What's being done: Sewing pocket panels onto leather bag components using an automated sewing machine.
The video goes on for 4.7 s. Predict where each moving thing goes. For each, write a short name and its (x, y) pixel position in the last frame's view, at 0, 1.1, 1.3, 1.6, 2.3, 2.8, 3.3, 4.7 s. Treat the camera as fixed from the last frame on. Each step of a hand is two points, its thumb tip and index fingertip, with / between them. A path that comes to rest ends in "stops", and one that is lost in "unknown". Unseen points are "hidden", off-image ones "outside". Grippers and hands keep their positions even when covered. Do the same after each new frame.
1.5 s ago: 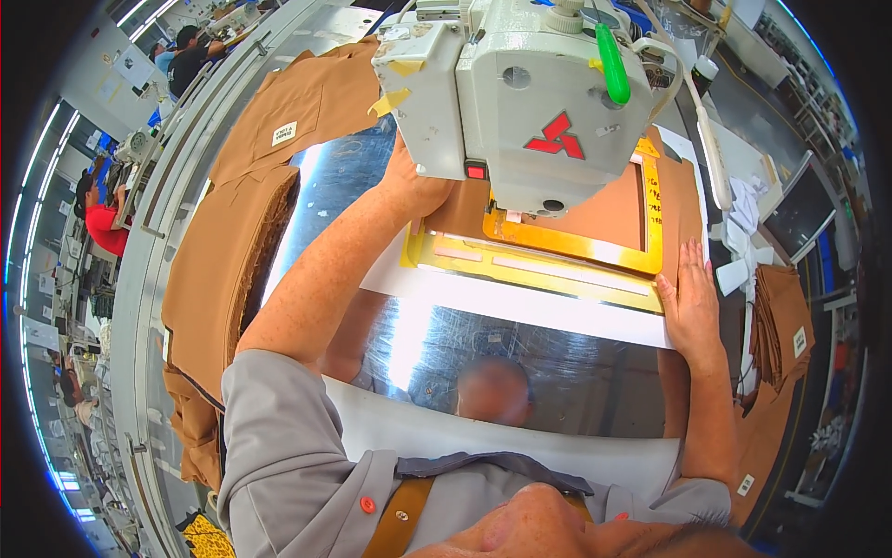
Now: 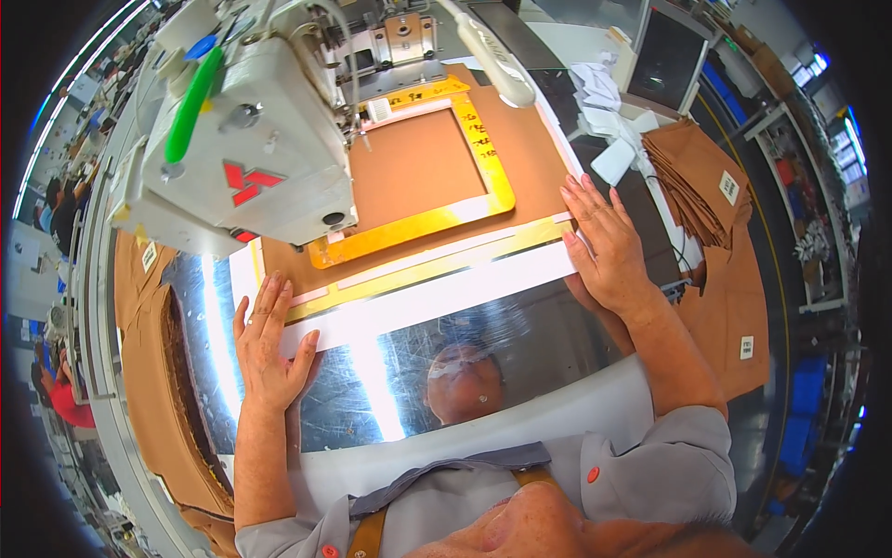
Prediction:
brown pocket panel with white label: (711, 174) (711, 174) (711, 174) (711, 174) (711, 174) (711, 174) (711, 174) (436, 320)
left hand: (308, 333)/(287, 287) (301, 324)/(291, 290) (301, 319)/(293, 289) (303, 314)/(290, 284) (309, 302)/(299, 271) (305, 298)/(297, 272) (300, 304)/(290, 278) (441, 421)/(444, 392)
right hand: (568, 236)/(566, 191) (556, 233)/(551, 207) (553, 232)/(551, 204) (549, 227)/(548, 200) (550, 215)/(556, 171) (548, 216)/(554, 174) (538, 221)/(544, 183) (421, 314)/(424, 287)

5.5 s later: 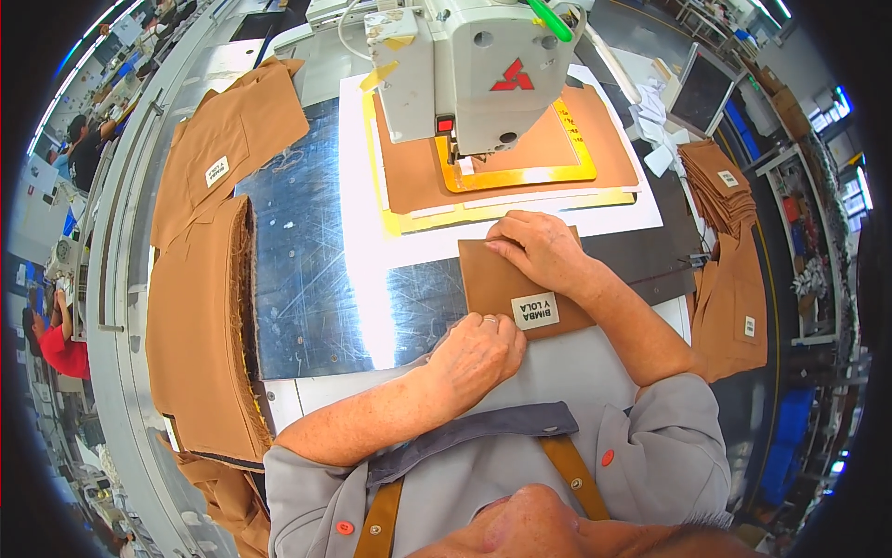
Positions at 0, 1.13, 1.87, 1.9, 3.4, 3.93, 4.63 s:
brown pocket panel with white label: (521, 286) (552, 278) (522, 167) (518, 163) (499, 149) (501, 142) (488, 144)
left hand: (488, 353)/(496, 342) (504, 339)/(519, 321) (487, 226)/(503, 201) (484, 222)/(500, 198) (478, 211)/(474, 178) (475, 206)/(471, 174) (410, 122)/(404, 116)
right hand: (492, 249)/(496, 240) (527, 229)/(530, 222) (496, 114)/(498, 110) (490, 112)/(493, 108) (463, 110)/(463, 106) (460, 104)/(457, 100) (460, 108)/(456, 104)

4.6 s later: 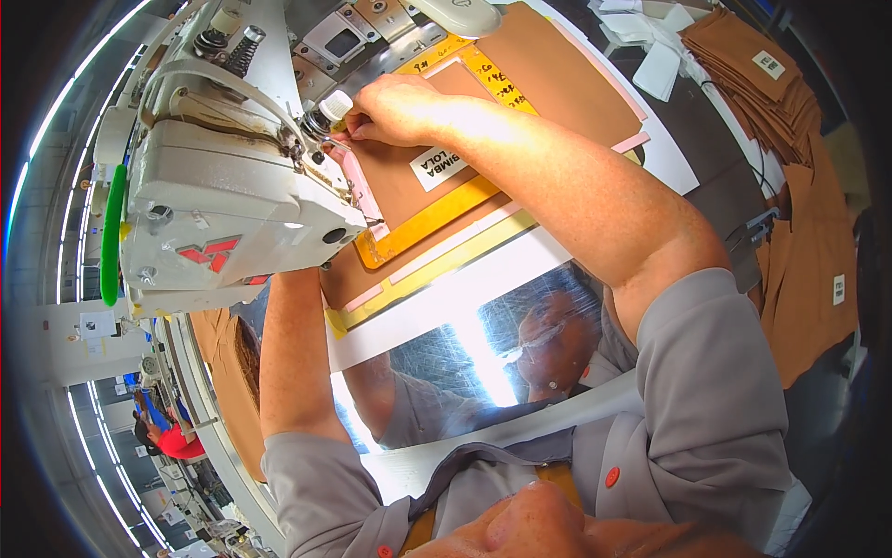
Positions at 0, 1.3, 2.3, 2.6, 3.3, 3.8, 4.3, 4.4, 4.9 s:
brown pocket panel with white label: (422, 153) (420, 160) (418, 164) (430, 160) (455, 141) (453, 137) (448, 136) (448, 137) (441, 140)
left hand: (335, 171)/(329, 166) (348, 159)/(341, 138) (344, 206)/(328, 183) (383, 279)/(370, 252) (444, 254)/(407, 221) (443, 256)/(403, 220) (449, 261)/(412, 220) (456, 265)/(422, 223) (463, 257)/(415, 211)
right hand: (363, 136)/(360, 132) (368, 140)/(365, 139) (366, 149)/(365, 142) (383, 167)/(385, 149) (401, 198)/(371, 143) (404, 202)/(374, 145) (411, 206)/(382, 147) (414, 208)/(391, 147) (405, 189)/(392, 150)

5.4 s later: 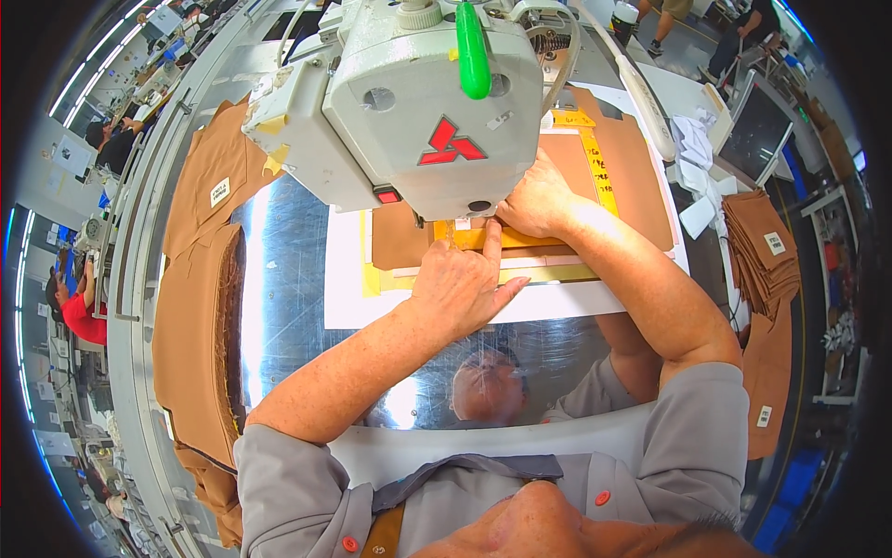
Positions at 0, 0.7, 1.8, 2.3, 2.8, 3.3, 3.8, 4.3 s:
brown pocket panel with white label: (532, 181) (534, 176) (529, 199) (531, 229) (536, 249) (539, 269) stops
yellow-framed sewing template holding a large brown panel: (520, 193) (519, 185) (518, 208) (521, 236) (524, 259) (528, 276) stops
left hand: (522, 282)/(486, 224) (521, 272)/(486, 215) (519, 309)/(490, 246) (501, 344)/(481, 271) (498, 383)/(481, 303) (490, 380)/(488, 319) (494, 321)/(483, 262) (494, 317)/(485, 255)
right hand: (481, 196)/(482, 164) (481, 190)/(480, 156) (482, 200)/(482, 171) (492, 233)/(482, 196) (492, 254)/(484, 212) (494, 277)/(486, 231) (510, 279)/(506, 234) (598, 240)/(605, 217)

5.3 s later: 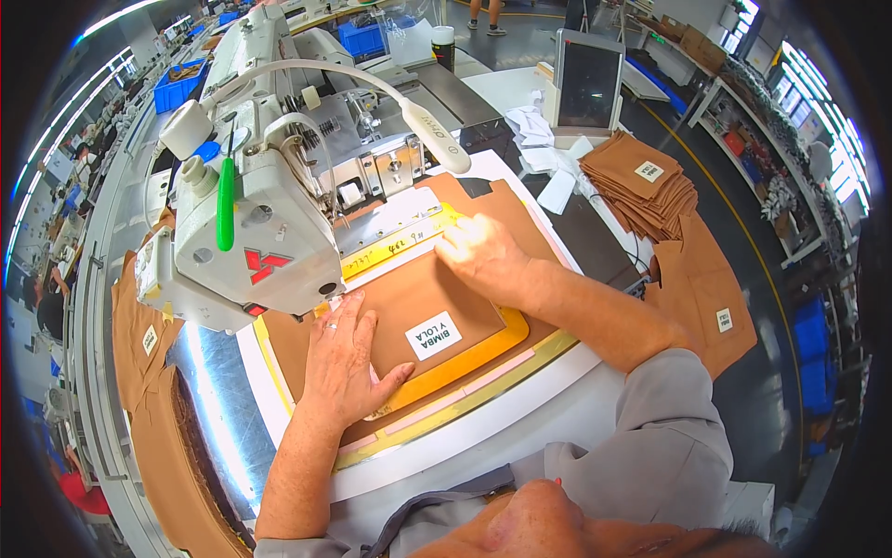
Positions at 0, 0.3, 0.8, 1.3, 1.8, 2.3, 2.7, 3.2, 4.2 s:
brown pocket panel with white label: (422, 310) (419, 312) (424, 316) (424, 313) (423, 314) (420, 315) (415, 319) (395, 329) (336, 357)
yellow-framed sewing template holding a large brown panel: (417, 314) (412, 320) (416, 326) (416, 323) (414, 324) (413, 324) (409, 326) (393, 333) (339, 359)
left hand: (404, 369)/(368, 318) (403, 367)/(370, 315) (410, 366)/(373, 316) (402, 365)/(368, 315) (399, 362)/(357, 311) (397, 361)/(351, 315) (382, 361)/(347, 317) (359, 369)/(326, 329) (338, 362)/(295, 327)
right hand: (449, 255)/(453, 250) (443, 282)/(428, 259) (424, 309)/(413, 267) (432, 310)/(412, 268) (431, 310)/(408, 267) (428, 310)/(409, 268) (426, 310)/(410, 267) (429, 311)/(421, 263) (382, 346)/(372, 292)

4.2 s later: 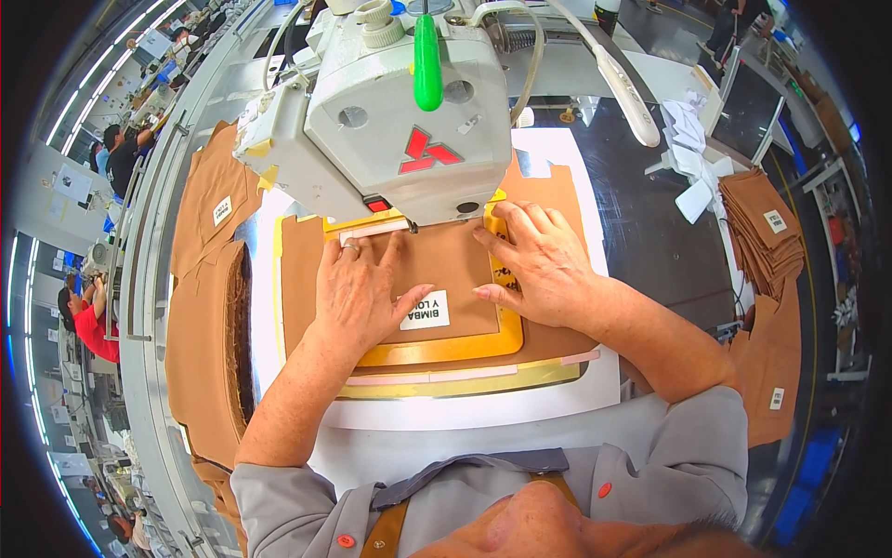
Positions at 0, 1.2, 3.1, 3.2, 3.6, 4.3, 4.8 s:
brown pocket panel with white label: (422, 283) (381, 290) (385, 233) (384, 229) (389, 235) (398, 247) (398, 247)
yellow-framed sewing template holding a large brown panel: (425, 286) (405, 292) (398, 237) (397, 233) (403, 217) (392, 217) (428, 209)
left hand: (421, 288)/(387, 238) (456, 305)/(464, 238) (447, 295)/(451, 242) (446, 291)/(449, 238) (419, 290)/(405, 229) (356, 303)/(318, 256) (394, 301)/(356, 245)
right hand: (477, 288)/(486, 228) (484, 351)/(495, 335) (488, 287)/(479, 243) (488, 284)/(479, 239) (489, 263)/(481, 215) (480, 278)/(477, 219) (513, 254)/(520, 211)

